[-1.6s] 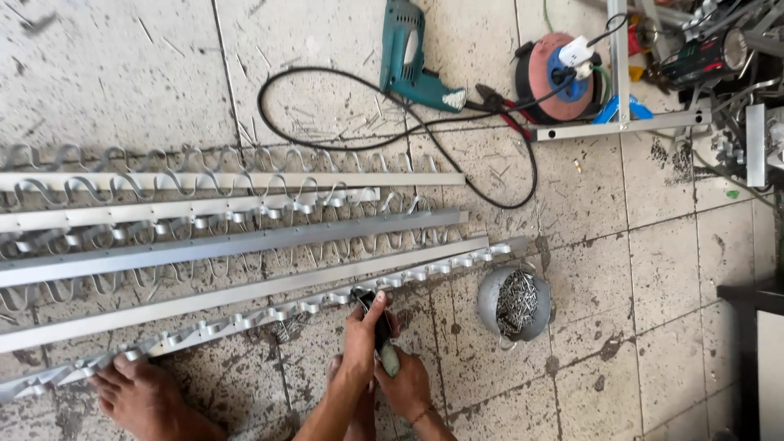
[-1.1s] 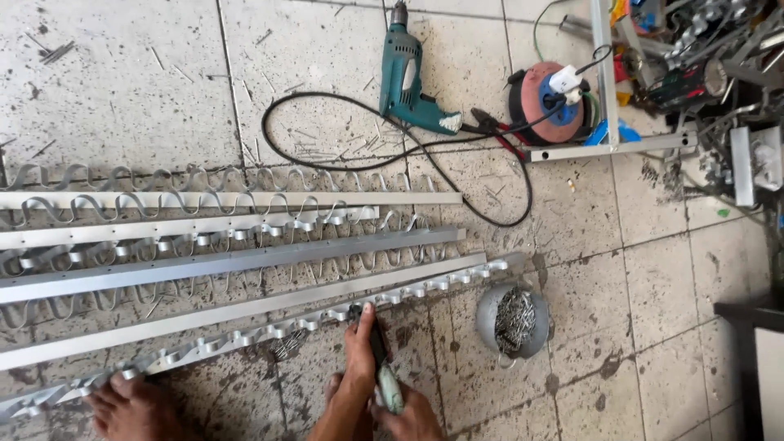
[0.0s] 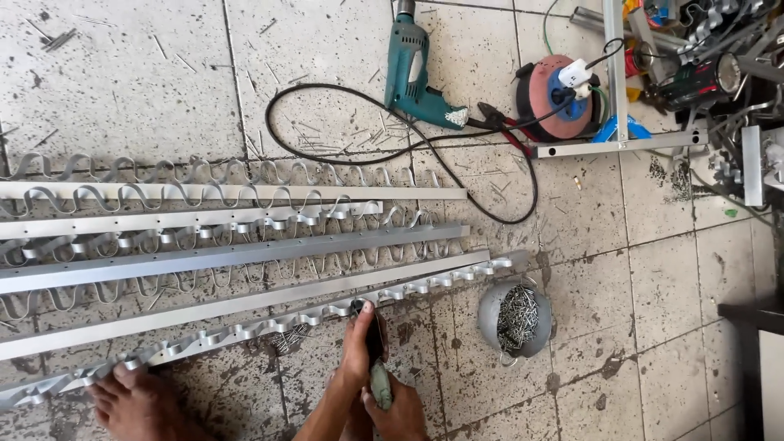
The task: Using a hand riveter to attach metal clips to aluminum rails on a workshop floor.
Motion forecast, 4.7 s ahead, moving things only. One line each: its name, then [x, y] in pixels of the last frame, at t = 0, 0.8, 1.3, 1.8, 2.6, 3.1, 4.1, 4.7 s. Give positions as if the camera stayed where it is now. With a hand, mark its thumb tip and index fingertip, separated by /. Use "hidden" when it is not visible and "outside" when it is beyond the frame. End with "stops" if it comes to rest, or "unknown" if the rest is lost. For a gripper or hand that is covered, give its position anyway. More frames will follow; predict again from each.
hand riveter with pale green grip: [377, 360] [380, 367] [408, 385] [425, 436] [449, 415] [443, 440] [380, 415] [369, 407]
left hand: [364, 307]/[383, 329] [369, 307]/[376, 326] [374, 329]/[404, 338] [455, 392]/[454, 432] [407, 351]/[439, 378] [492, 397]/outside [458, 377]/[427, 413] [474, 400]/[439, 412]
right hand: [365, 395]/[373, 389] [369, 397]/[373, 385] [413, 432]/[420, 437] [490, 343]/[495, 332] outside/[472, 440] [501, 358]/[506, 345] [501, 317]/[502, 312] [462, 337]/[463, 318]

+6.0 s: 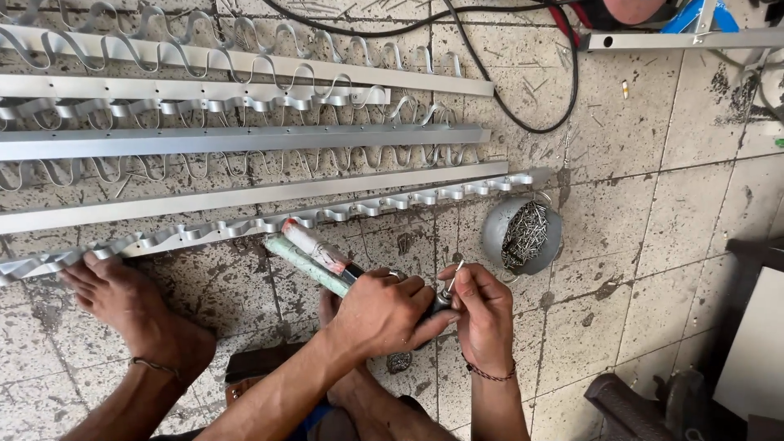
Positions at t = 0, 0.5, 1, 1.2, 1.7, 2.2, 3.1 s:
hand riveter with pale green grip: [355, 282] [350, 292] [451, 330] [456, 342] [407, 346] [404, 299] [398, 289]
small silver blind rivet: [454, 277] [431, 244] [406, 211] [445, 228] [366, 269] hidden hidden
left hand: [454, 318]/[417, 309] [457, 315]/[455, 261] [398, 229]/[406, 200] [416, 249]/[427, 216] [313, 240]/[315, 217] [357, 228]/[365, 225] [422, 245]/[395, 244]
right hand: [465, 276]/[451, 291] [464, 295]/[453, 294] [436, 356]/[444, 317] [430, 347]/[444, 303] [387, 352]/[398, 319] [382, 306]/[389, 299] [376, 287]/[390, 271]

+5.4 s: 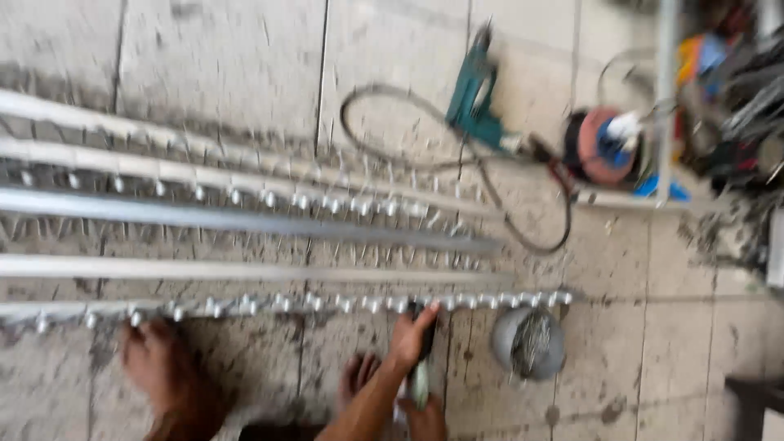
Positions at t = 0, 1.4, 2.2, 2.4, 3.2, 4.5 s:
hand riveter with pale green grip: [421, 360] [426, 425] [401, 376] [401, 381] [394, 378] [414, 398]
left hand: [438, 309]/[434, 315] [514, 436]/outside [481, 410]/[450, 413] [481, 413]/[450, 415] [479, 416]/[450, 401] [384, 339]/[419, 345]
right hand: [408, 414]/[406, 409] [508, 344]/[519, 329] [510, 375]/[501, 370] [498, 379]/[488, 374] [488, 379]/[479, 376] [395, 425]/[407, 391]

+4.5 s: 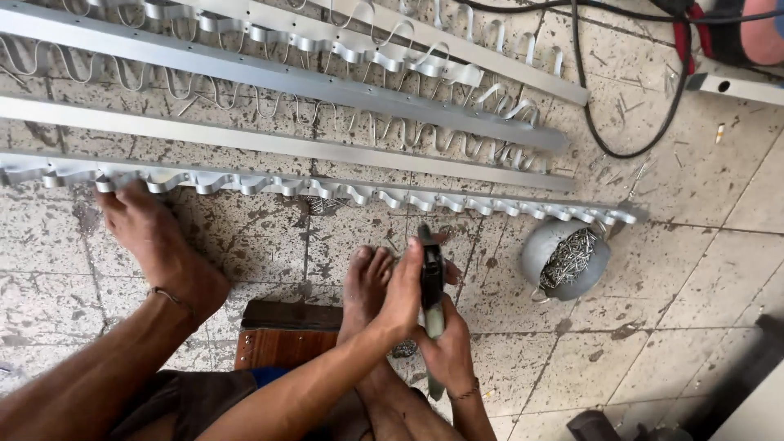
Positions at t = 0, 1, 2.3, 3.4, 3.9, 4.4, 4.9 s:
hand riveter with pale green grip: [432, 306] [424, 281] [423, 251] [436, 262] [461, 280] [432, 267] [424, 275]
left hand: [407, 244]/[447, 251] [396, 223]/[398, 205] [409, 217]/[405, 199] [436, 191]/[447, 227] [437, 197]/[450, 234] [436, 205]/[451, 233] [434, 209]/[448, 236]
right hand: [407, 326]/[425, 293] [398, 307]/[407, 282] [416, 262]/[439, 241] unknown

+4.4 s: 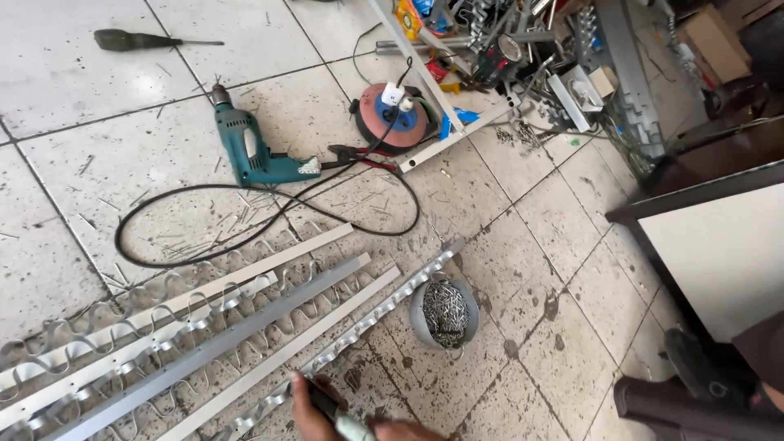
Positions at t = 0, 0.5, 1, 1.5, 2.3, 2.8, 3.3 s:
hand riveter with pale green grip: [336, 416] [337, 428] [345, 426] [340, 427] outside outside outside
left hand: [300, 372]/[332, 378] [301, 375]/[333, 382] [283, 390]/[308, 405] [288, 382]/[305, 396] [403, 412]/outside [430, 416]/outside [415, 421]/outside

